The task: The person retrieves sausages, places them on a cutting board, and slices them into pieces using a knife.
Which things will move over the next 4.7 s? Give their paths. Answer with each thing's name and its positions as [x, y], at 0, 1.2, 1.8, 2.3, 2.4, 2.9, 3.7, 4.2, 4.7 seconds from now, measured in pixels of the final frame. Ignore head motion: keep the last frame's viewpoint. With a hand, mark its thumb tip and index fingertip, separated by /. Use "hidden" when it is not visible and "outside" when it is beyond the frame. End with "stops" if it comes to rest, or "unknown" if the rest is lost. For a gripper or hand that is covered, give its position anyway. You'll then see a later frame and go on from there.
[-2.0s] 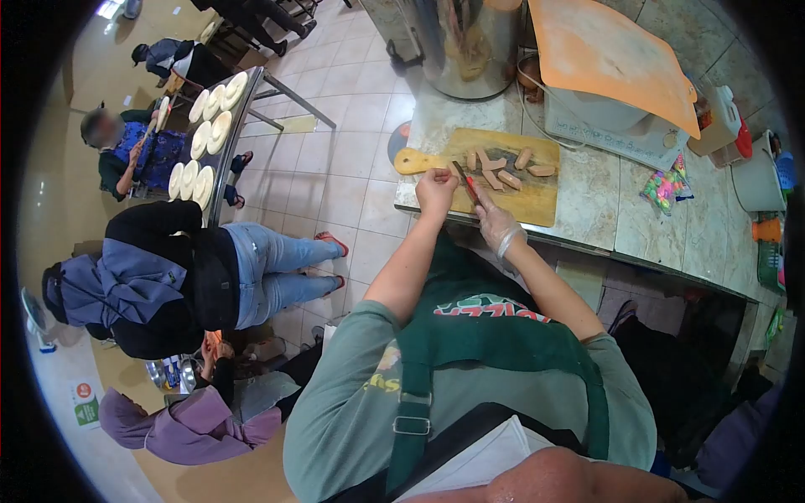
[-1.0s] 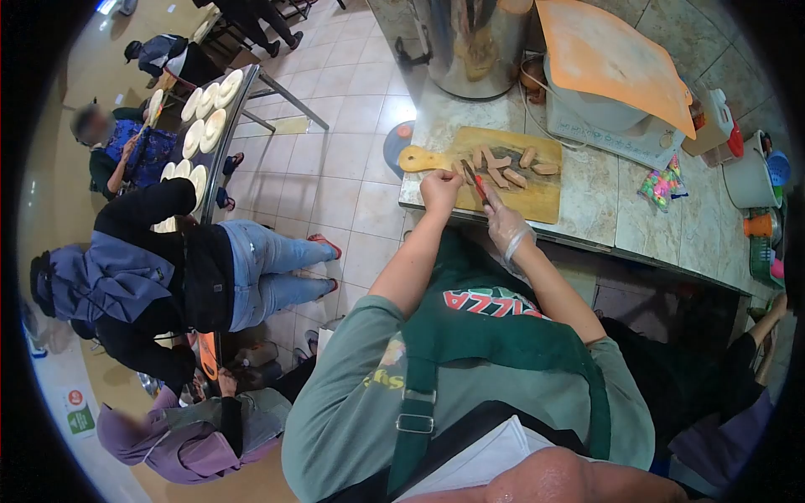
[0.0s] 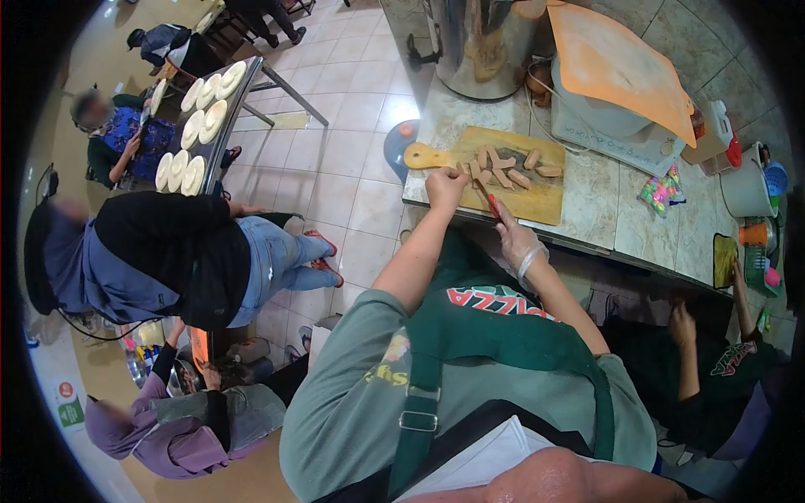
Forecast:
red-handled knife: [492, 201] [478, 181] [472, 176] [469, 180] [468, 182] [469, 180] [503, 185] [507, 169] [429, 187]
right hand: [501, 226]/[498, 200] [489, 207]/[485, 179] [477, 202]/[477, 175] [477, 203]/[474, 176] [475, 208]/[472, 180] [478, 208]/[477, 182] [513, 214]/[513, 188] [488, 176]/[496, 178] [410, 196]/[422, 197]

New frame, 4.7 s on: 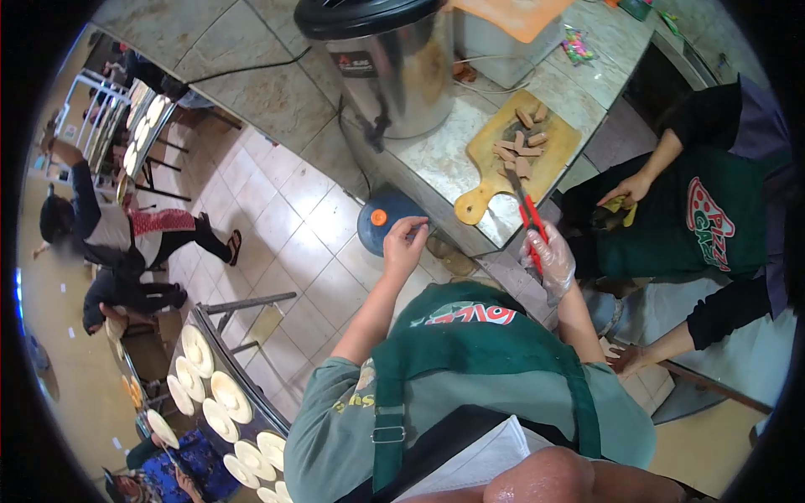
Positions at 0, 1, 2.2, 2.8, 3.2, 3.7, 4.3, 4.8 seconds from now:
red-handled knife: [528, 211] [503, 214] [496, 152] [498, 147] [497, 150] [494, 169] [495, 143] [486, 175]
short sausage piece: [525, 118] [523, 118] [494, 141] stops
left hand: [425, 228]/[424, 221] [517, 122]/[521, 117] [491, 149]/[490, 139] [491, 151]/[489, 145] stops
right hand: [532, 232]/[527, 225] [495, 239]/[505, 231] [486, 182]/[503, 164] [492, 174]/[505, 155] [492, 177]/[505, 159] [483, 203]/[501, 179] [490, 167]/[503, 151] [480, 210]/[496, 187]

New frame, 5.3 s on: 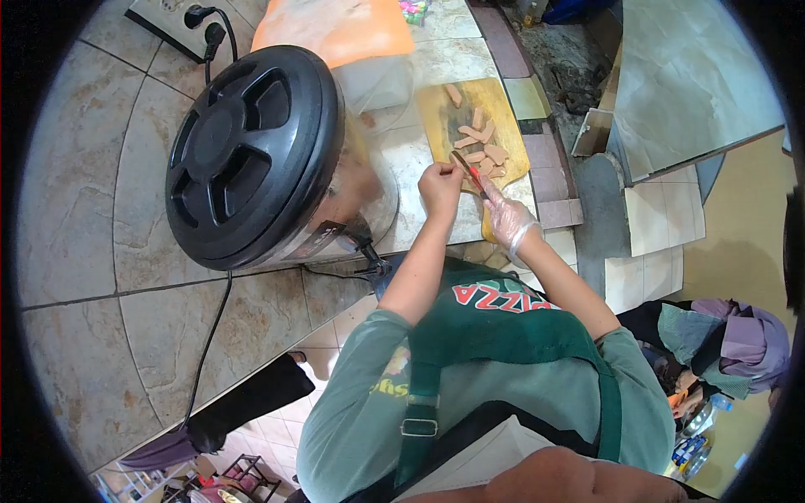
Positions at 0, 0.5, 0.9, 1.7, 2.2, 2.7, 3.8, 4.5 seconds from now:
red-handled knife: [473, 175] [470, 168] [488, 198] [475, 93] [471, 91] [481, 99] stops
handful of sausage slices: hidden hidden [485, 159] [485, 159] [483, 154] [473, 159] [441, 162] [471, 189]
handful of sausage slices: hidden hidden [475, 127] [475, 127] [475, 127] [479, 136] [465, 150] [457, 153]
left hand: [458, 170]/[452, 171] [460, 170]/[454, 172] [458, 170]/[453, 170] [507, 172]/[471, 119] [500, 164]/[483, 143] [484, 159]/[480, 151] [448, 153]/[453, 147] [483, 168]/[480, 164]
right hand: [489, 204]/[482, 176] [484, 191]/[477, 167] [502, 223]/[494, 194] [502, 117]/[491, 95] [507, 122]/[498, 105] [500, 152]/[492, 140] [468, 169]/[474, 146] [482, 168]/[485, 168]

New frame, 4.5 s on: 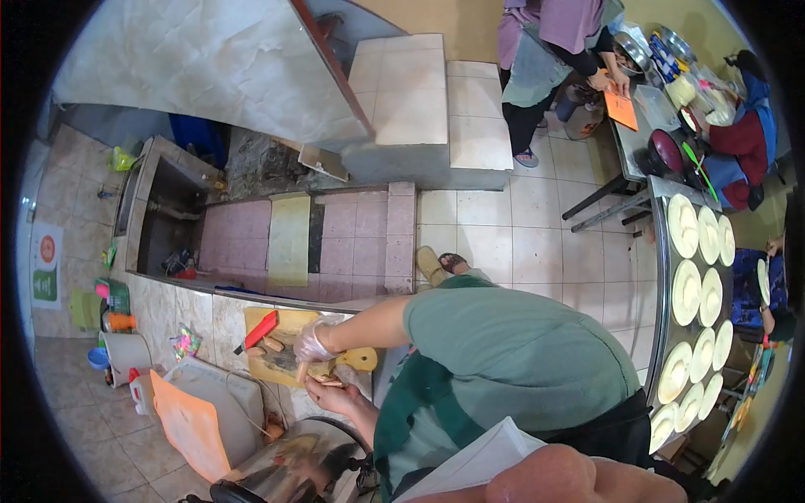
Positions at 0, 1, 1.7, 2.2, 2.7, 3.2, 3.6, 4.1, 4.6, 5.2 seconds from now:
handful of sausage slices: [326, 380] [336, 345] [570, 148] [620, 119] [628, 104] [651, 101] [648, 102] [646, 109] [646, 109] hidden
handful of sausage slices: [303, 366] [298, 329] [580, 157] [654, 145] [663, 120] [642, 105] [642, 105] [642, 105] [642, 105] hidden
left hand: [304, 380]/[305, 371] [314, 336]/[315, 324] [574, 138]/[574, 138] [624, 111]/[623, 112] [634, 97]/[634, 99] [655, 98]/[656, 103] [657, 108]/[649, 104] [678, 123]/[679, 117] [679, 202]/[682, 206] [542, 276]/[539, 280]
right hand: [312, 360]/[314, 354] [303, 315]/[313, 319] [597, 140]/[596, 148] [661, 126]/[664, 137] [671, 110]/[667, 111] [684, 114]/[671, 115] [716, 158]/[708, 155] [721, 180]/[717, 183] [681, 224]/[673, 220] [477, 263]/[475, 273]

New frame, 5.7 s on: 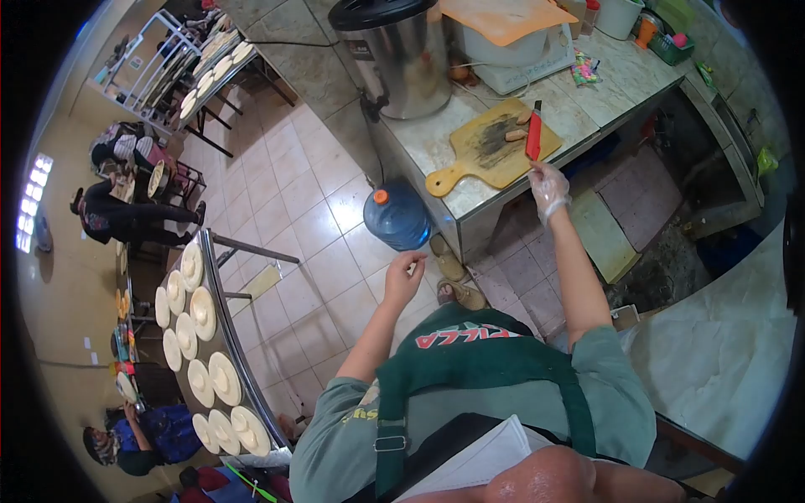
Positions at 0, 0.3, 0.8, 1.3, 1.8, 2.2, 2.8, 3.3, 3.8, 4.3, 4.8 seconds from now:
red-handled knife: [533, 133] [533, 121] [542, 149] [510, 153] [506, 142] [512, 137] [501, 130] [528, 150] [509, 132] [510, 136] [516, 136]
short sausage piece: [516, 135] [516, 135] [518, 132] [482, 133] [487, 135] [493, 132] [493, 130] [495, 129] stops
left hand: [422, 261]/[424, 256] [460, 189]/[463, 180] [518, 139]/[520, 131] [490, 143]/[483, 134] [495, 140]/[487, 141] stops
right hand: [529, 174]/[530, 166] [527, 140]/[539, 123] [538, 167]/[549, 149] [511, 173]/[519, 152] [516, 159]/[512, 138] [523, 153]/[512, 131] [517, 142]/[502, 129] [551, 164]/[534, 149] [527, 145]/[511, 128] [526, 149]/[510, 131] [541, 154]/[525, 135]

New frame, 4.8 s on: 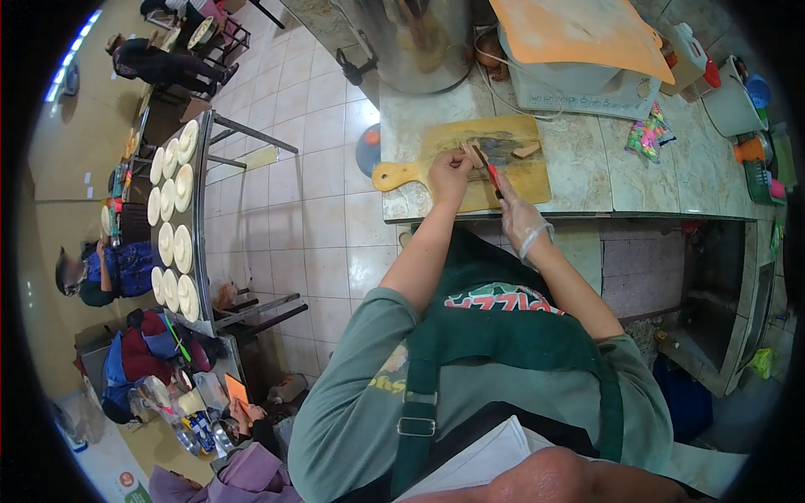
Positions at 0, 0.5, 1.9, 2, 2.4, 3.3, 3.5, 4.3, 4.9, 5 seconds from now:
red-handled knife: [491, 171] [475, 158] [499, 212] [496, 214] [490, 178] [467, 156] [474, 174] [471, 168] stops
short sausage piece: [527, 150] [527, 150] [532, 149] [530, 150] [448, 157] stops
left hand: [468, 160]/[463, 159] [468, 161]/[465, 160] [526, 165]/[525, 151] [521, 161]/[522, 150] [452, 164]/[448, 152] [458, 168]/[454, 164] stops
right hand: [506, 205]/[502, 174] [491, 191]/[483, 157] [506, 232]/[501, 202] [499, 226]/[495, 198] [499, 201]/[495, 173] [477, 181]/[474, 154] [485, 198]/[481, 170] [484, 194]/[480, 166] stops

